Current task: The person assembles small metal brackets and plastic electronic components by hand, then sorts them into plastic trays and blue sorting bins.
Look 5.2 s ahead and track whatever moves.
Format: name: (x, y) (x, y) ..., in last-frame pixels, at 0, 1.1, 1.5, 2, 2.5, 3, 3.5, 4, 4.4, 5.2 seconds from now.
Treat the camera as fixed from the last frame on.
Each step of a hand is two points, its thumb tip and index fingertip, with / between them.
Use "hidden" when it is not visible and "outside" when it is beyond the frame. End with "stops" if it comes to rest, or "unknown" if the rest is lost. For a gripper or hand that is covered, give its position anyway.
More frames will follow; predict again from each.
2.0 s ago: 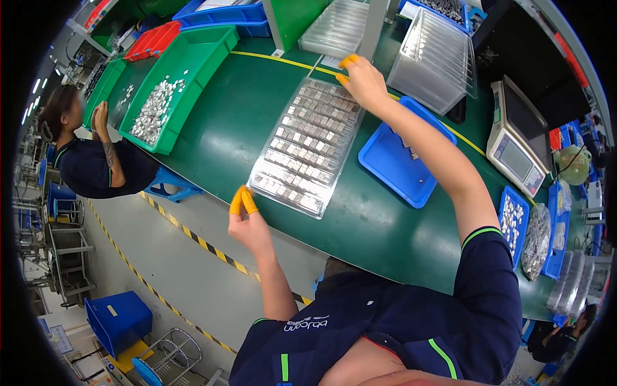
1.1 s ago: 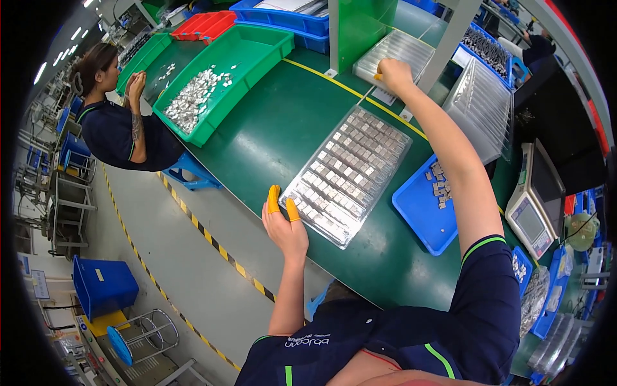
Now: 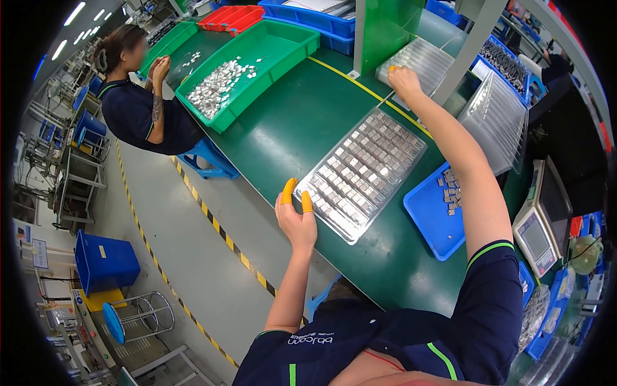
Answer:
empty clear ribbed plastic tray: (417, 66) (429, 155) (461, 270) (473, 273) (468, 272) stops
clear plastic bag of metal brackets: (533, 315) (533, 315) (533, 315) (533, 315) (533, 315) (533, 315) (533, 315) (545, 323) (539, 311) (420, 241)
left hand: (305, 195)/(292, 184) (314, 207)/(298, 191) (434, 291)/(440, 252) (431, 294)/(442, 273) (432, 289)/(445, 277) (428, 285)/(438, 274) (429, 284)/(440, 273) (419, 257)/(426, 229) (436, 304)/(459, 268) (381, 277)/(382, 261)
right hand: (397, 79)/(396, 77) (423, 234)/(421, 230) (426, 317)/(429, 315) outside/(518, 357) outside/(537, 381) unknown

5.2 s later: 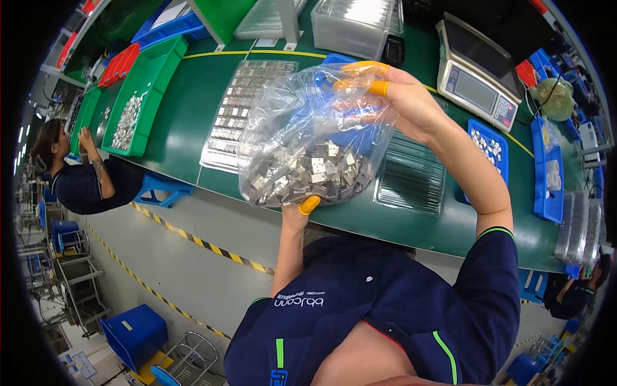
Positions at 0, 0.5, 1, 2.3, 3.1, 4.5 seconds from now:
left hand: (316, 198)/(309, 183) (298, 183)/(285, 165) (297, 169)/(282, 152) (285, 146)/(268, 123) (282, 167)/(263, 142) (306, 186)/(288, 165)
right hand: (365, 79)/(346, 70) (371, 86)/(354, 81) (358, 67)/(347, 81) (355, 74)/(348, 76) (344, 87)/(342, 87) (352, 78)/(355, 75)

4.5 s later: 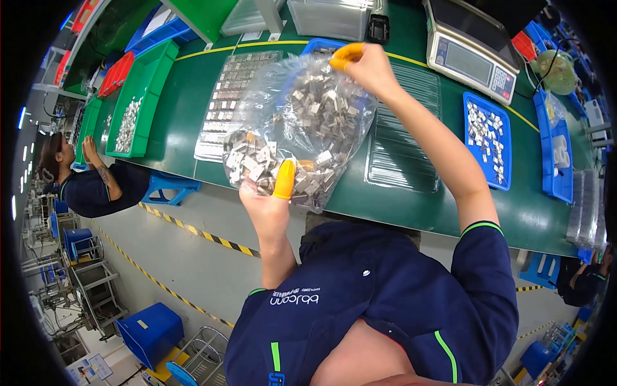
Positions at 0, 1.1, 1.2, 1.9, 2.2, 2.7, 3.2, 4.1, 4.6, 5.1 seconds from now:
clear plastic bag of metal brackets: (301, 130) (278, 132) (276, 133) (296, 117) (312, 132) (322, 154) (511, 134) (553, 135) stops
left hand: (285, 168)/(268, 149) (256, 171)/(227, 150) (257, 167)/(227, 146) (284, 167)/(249, 146) (312, 184)/(285, 155) (310, 199)/(288, 156) (339, 155)/(337, 130) (294, 120)/(271, 105) (311, 126)/(288, 110) (315, 131)/(291, 115)
right hand: (334, 60)/(337, 57) (326, 78)/(329, 73) (326, 78)/(328, 73) (333, 55)/(333, 48) (324, 96)/(319, 83) (380, 143)/(385, 114) unknown

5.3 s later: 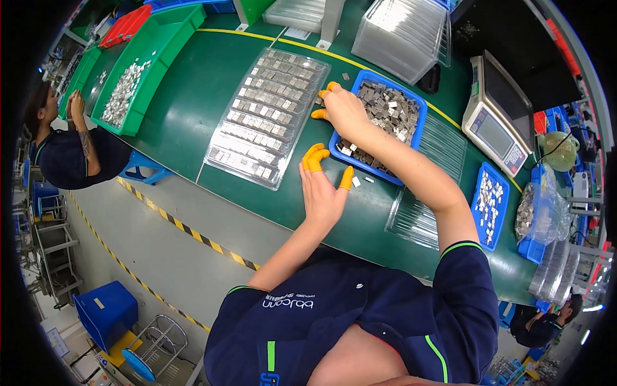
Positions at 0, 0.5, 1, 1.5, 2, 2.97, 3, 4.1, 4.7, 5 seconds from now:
few small metal brackets: (320, 102) (319, 102) (370, 93) hidden hidden hidden hidden hidden hidden hidden
left hand: (346, 171)/(326, 152) (340, 168)/(331, 158) (335, 163)/(330, 153) (338, 168)/(332, 172) (362, 189)/(362, 177) (376, 181)/(385, 170) (367, 185)/(376, 175) (373, 194)/(378, 188) (372, 194)/(375, 188) (398, 168)/(405, 161)
right hand: (322, 115)/(325, 97) (323, 109)/(324, 97) (370, 98)/(375, 88) (340, 80)/(344, 70) (460, 172)/(466, 159) (457, 217)/(458, 208) (453, 217)/(456, 209) (429, 235)/(439, 217) (470, 228)/(483, 222) (472, 213)/(482, 209)

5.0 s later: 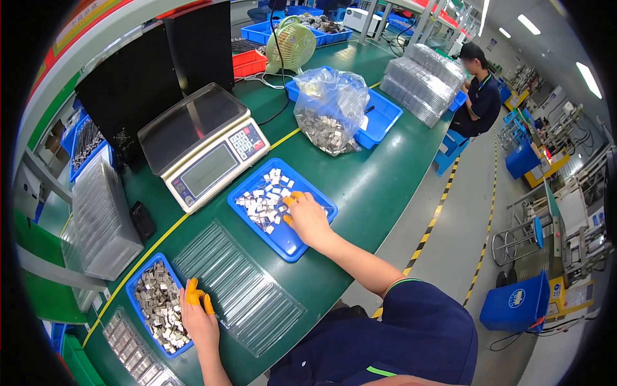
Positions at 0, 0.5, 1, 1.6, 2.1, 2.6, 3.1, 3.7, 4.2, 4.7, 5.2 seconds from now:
small metal bracket: hidden hidden hidden hidden (239, 316) (229, 292) (226, 298) (230, 309) (232, 307) (234, 306) (229, 310)
small white wired electronic component: hidden hidden (281, 206) (275, 207) (239, 270) (229, 259) (229, 295) (231, 306) (235, 304) (236, 306) (231, 308)
left hand: (202, 302)/(196, 295) (205, 307)/(200, 300) (212, 308)/(205, 304) (265, 325)/(260, 317) (241, 312)/(236, 304) (224, 300)/(220, 290) (229, 308)/(221, 300) (232, 318)/(222, 311) stops
right hand: (288, 216)/(288, 200) (288, 210)/(284, 204) (283, 210)/(284, 202) (277, 209)/(275, 197) (245, 274)/(238, 266) (232, 262)/(228, 256) (235, 293)/(227, 286) (239, 307)/(230, 302) (241, 308)/(237, 302) stops

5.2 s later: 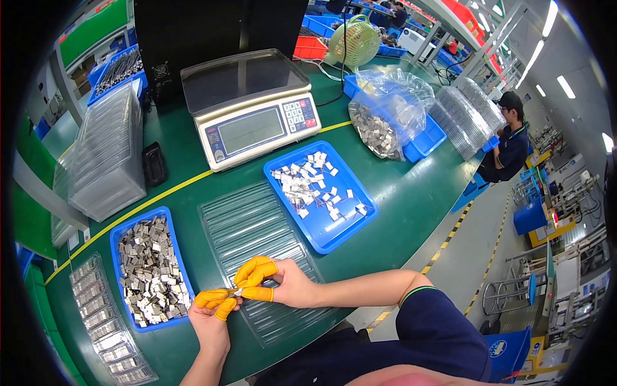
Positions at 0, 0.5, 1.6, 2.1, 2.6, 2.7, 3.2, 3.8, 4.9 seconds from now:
small metal bracket: (231, 292) (233, 293) (235, 296) (238, 292) (244, 290) (246, 292) (253, 299) hidden hidden
small white wired electronic component: (238, 290) (240, 292) (242, 292) (242, 293) (251, 296) (253, 297) (256, 301) (244, 304) (239, 299)
left hand: (230, 298)/(222, 291) (232, 301)/(223, 294) (235, 302)/(224, 297) (238, 299)/(232, 291) (237, 298)/(230, 287) (239, 299)/(229, 285) (245, 298)/(248, 291) (239, 306)/(248, 308) (229, 299)/(235, 300)
right hand: (248, 296)/(245, 290) (250, 299)/(246, 289) (251, 298)/(252, 288) (251, 293)/(250, 289) (255, 301)/(240, 283) (256, 304)/(240, 286) (260, 312)/(243, 291) (249, 314)/(235, 298) (245, 312)/(236, 290)

